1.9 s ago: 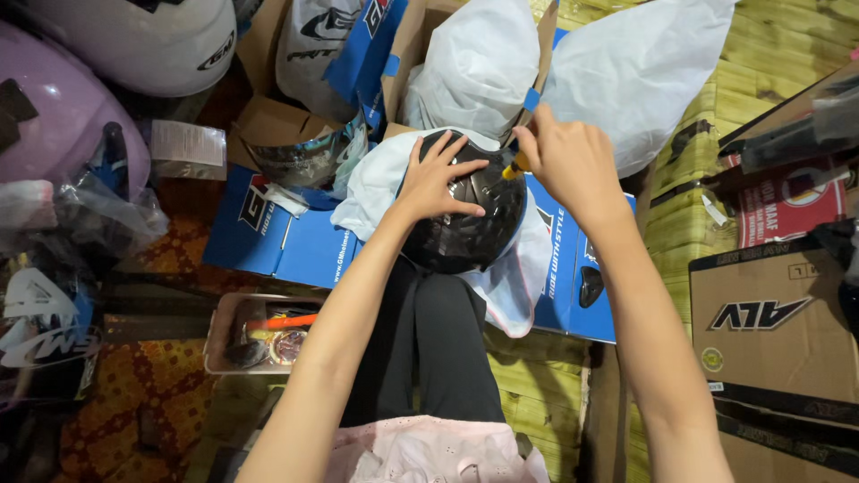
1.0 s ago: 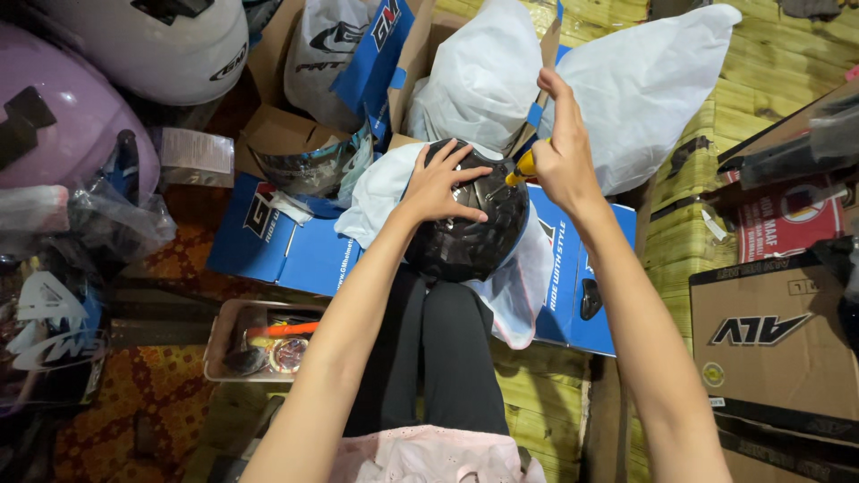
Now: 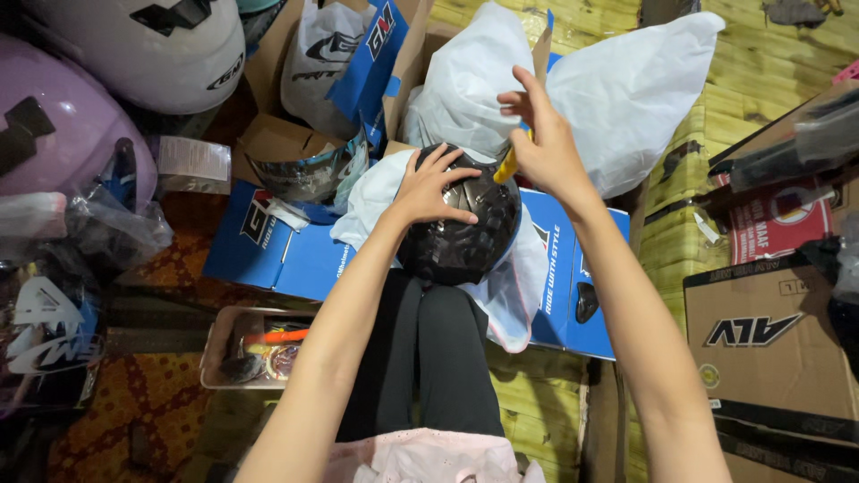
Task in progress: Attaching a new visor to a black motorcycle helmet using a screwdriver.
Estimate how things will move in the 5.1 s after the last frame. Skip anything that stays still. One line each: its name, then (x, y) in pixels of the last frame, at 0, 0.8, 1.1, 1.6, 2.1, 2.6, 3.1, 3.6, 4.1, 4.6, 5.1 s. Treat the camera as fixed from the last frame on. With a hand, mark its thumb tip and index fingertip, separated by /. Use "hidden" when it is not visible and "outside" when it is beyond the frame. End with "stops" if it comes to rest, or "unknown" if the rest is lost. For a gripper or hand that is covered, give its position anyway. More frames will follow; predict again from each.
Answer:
left hand: (483, 229)/(487, 180) (511, 225)/(494, 182) (508, 227)/(494, 180) (504, 229)/(496, 193) (492, 225)/(490, 200) (488, 225)/(490, 202) (489, 226)/(492, 201) (491, 229)/(493, 201) (493, 229)/(494, 200) (493, 230)/(493, 200) (488, 215)/(493, 196)
right hand: (526, 142)/(515, 79) (523, 182)/(491, 142) (517, 128)/(500, 123) (522, 172)/(539, 151) (534, 144)/(523, 118) (518, 155)/(509, 134) (513, 133)/(518, 99) (500, 131)/(493, 126) (514, 147)/(518, 124) (524, 138)/(509, 94) (510, 175)/(507, 138)

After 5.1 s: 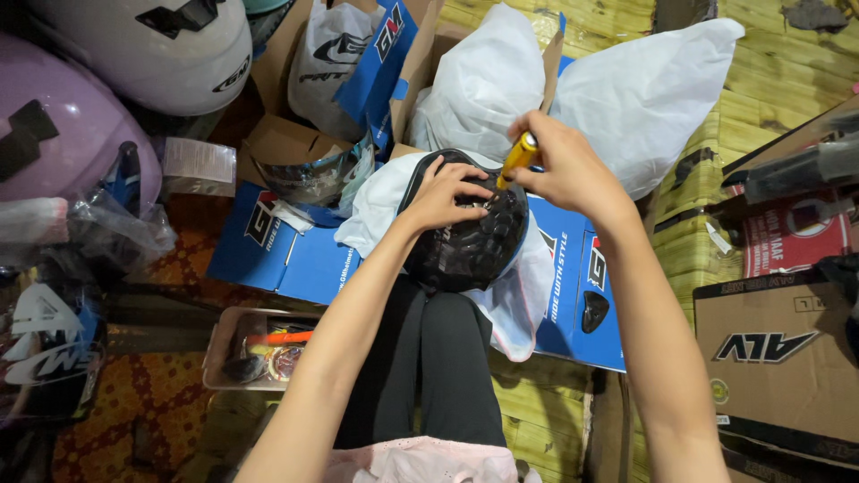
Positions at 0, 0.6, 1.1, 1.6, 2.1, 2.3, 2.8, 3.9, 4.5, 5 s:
yellow-handled screwdriver: (514, 164) (544, 157) (515, 207) (520, 218) (579, 219) (609, 244) (592, 224) (631, 269) (623, 288) (485, 248)
black plastic side cover: (494, 201) (494, 201) (492, 192) (489, 193) (535, 204) (582, 262) (561, 277) stops
left hand: (495, 222)/(500, 203) (498, 217)/(501, 206) (497, 201)/(499, 194) (493, 184)/(494, 182) (488, 180)/(489, 177) (486, 184)/(485, 182) (477, 175)/(476, 174) (484, 183)/(488, 159) (483, 172)/(493, 161) (431, 138)/(452, 131)
right hand: (517, 183)/(515, 146) (562, 183)/(558, 129) (485, 220)/(495, 186) (478, 199)/(486, 176) (538, 193)/(546, 180) (579, 247)/(592, 248) (571, 215)/(577, 208) (613, 264)/(618, 264) (611, 287)/(623, 288) (454, 255)/(474, 212)

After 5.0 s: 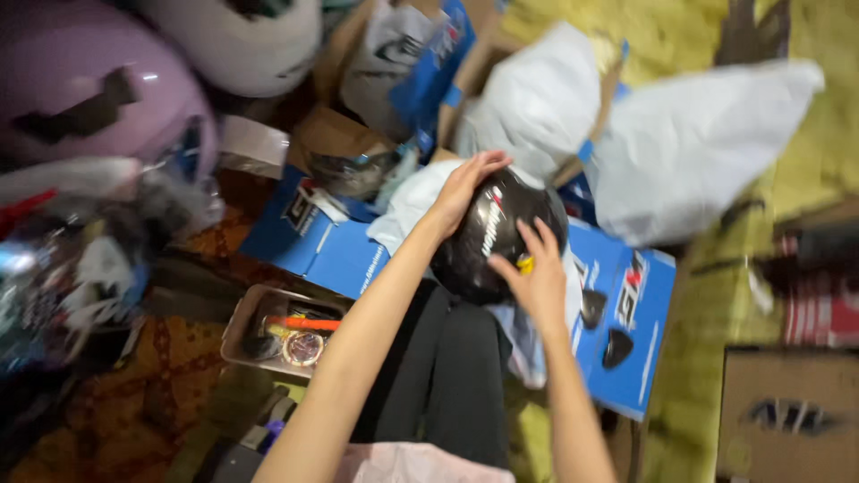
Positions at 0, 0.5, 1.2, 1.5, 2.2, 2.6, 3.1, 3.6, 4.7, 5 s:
yellow-handled screwdriver: (526, 266) (526, 268) (538, 268) (578, 291) (587, 299) (580, 304) (571, 300) (593, 257) (573, 280) (568, 274)
tinted visor with printed film: (352, 173) (365, 171) (469, 140) (504, 193) (514, 201) (515, 187) (534, 192) (577, 159) (529, 193) (528, 193)
left hand: (492, 147)/(513, 144) (384, 155)/(372, 134) (459, 59)/(435, 80) (565, 143)/(516, 124) (594, 188)/(558, 156) (624, 155)/(604, 150) (485, 169)/(472, 156) (518, 188)/(501, 189) (511, 205)/(498, 207) (535, 198)/(504, 161)
right hand: (493, 268)/(521, 228) (499, 270)/(529, 233) (510, 259)/(551, 222) (578, 250)/(560, 258) (547, 259)/(543, 263) (552, 252)/(547, 251) (564, 240)/(560, 241) (595, 200)/(604, 189) (544, 233)/(553, 230) (538, 225)/(555, 232)

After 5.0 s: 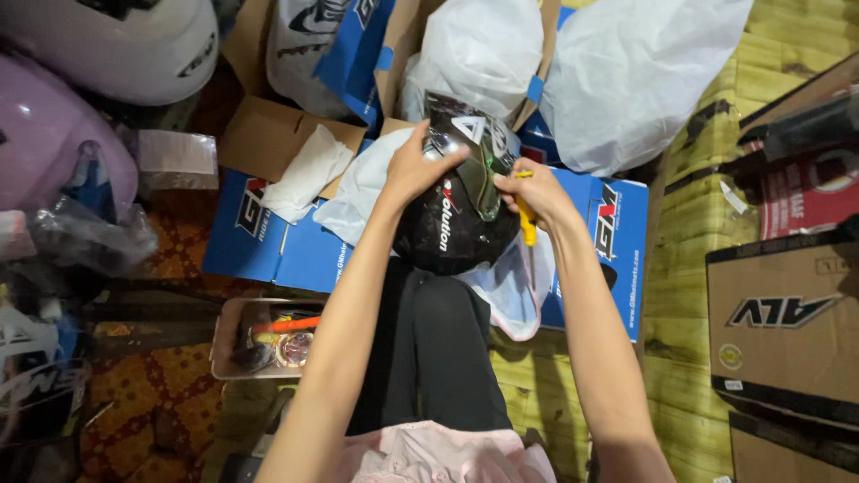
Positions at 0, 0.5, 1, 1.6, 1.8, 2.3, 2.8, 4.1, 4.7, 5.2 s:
yellow-handled screwdriver: (528, 225) (546, 258) (527, 275) (527, 212) (526, 209) (522, 212) (525, 211) (590, 253) (520, 209) (517, 208)
black plastic side cover: (570, 249) (570, 249) (570, 249) (570, 249) (570, 249) (570, 249) (570, 249) (574, 244) (485, 194) (483, 192)
left hand: (476, 156)/(438, 122) (470, 159)/(437, 113) (473, 148)/(442, 110) (471, 160)/(444, 124) (467, 156)/(440, 123) (471, 158)/(443, 125) (475, 157)/(429, 98) (459, 155)/(477, 151) (464, 172)/(470, 150) (493, 233)/(486, 166)
right hand: (487, 182)/(507, 186) (525, 192)/(534, 212) (534, 206)/(510, 247) (494, 200)/(520, 168) (489, 200)/(520, 167) (487, 203)/(518, 167) (488, 203)/(520, 167) (568, 251)/(587, 253) (487, 215)/(500, 206) (482, 217)/(502, 177)

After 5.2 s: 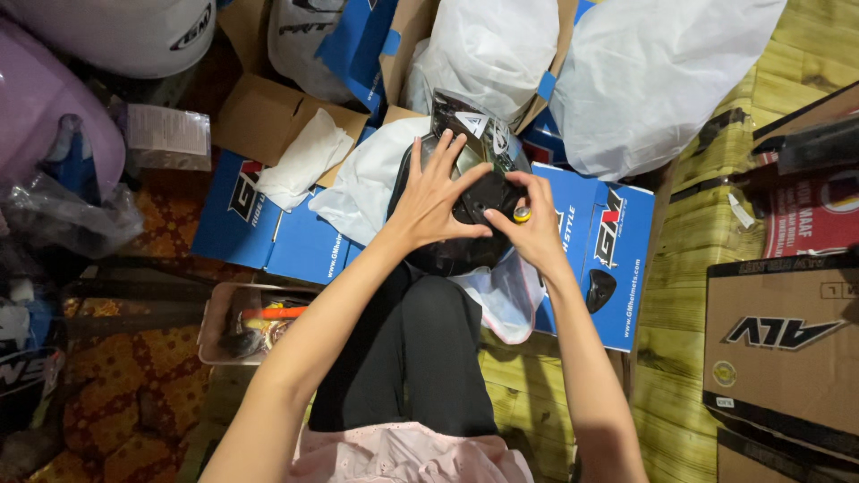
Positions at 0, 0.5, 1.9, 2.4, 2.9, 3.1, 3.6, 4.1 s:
yellow-handled screwdriver: (522, 215) (550, 214) (553, 218) (551, 215) (552, 220) hidden hidden hidden
right hand: (485, 222)/(508, 182) (494, 157)/(519, 145) (496, 148)/(513, 128) (495, 162)/(513, 132) (496, 166)/(518, 136) (545, 174)/(552, 172) (592, 270)/(603, 262) (596, 243)/(599, 243)

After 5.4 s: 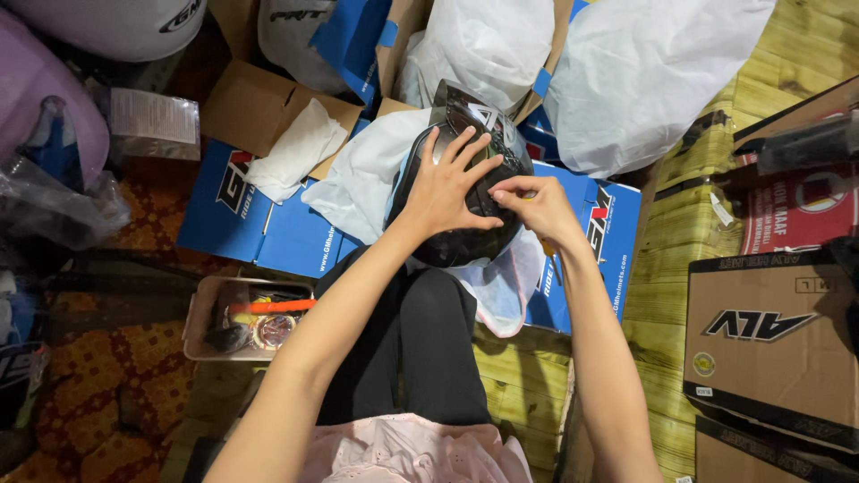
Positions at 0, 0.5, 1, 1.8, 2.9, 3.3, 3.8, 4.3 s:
yellow-handled screwdriver: hidden (534, 247) (541, 235) (555, 166) (547, 175) (551, 164) (548, 163) (555, 159)
black plastic side cover: (486, 193) (482, 192) (490, 184) (493, 179) (500, 178) stops
left hand: (503, 235)/(504, 167) (502, 233)/(504, 166) (507, 225)/(504, 159) (511, 220)/(506, 154) (517, 221)/(514, 154) stops
right hand: (498, 203)/(496, 195) (492, 203)/(501, 190) (514, 182)/(523, 174) (621, 118)/(633, 117) (537, 154)/(581, 178) (550, 173)/(579, 135) (551, 189)/(570, 145) (554, 170)/(579, 129)

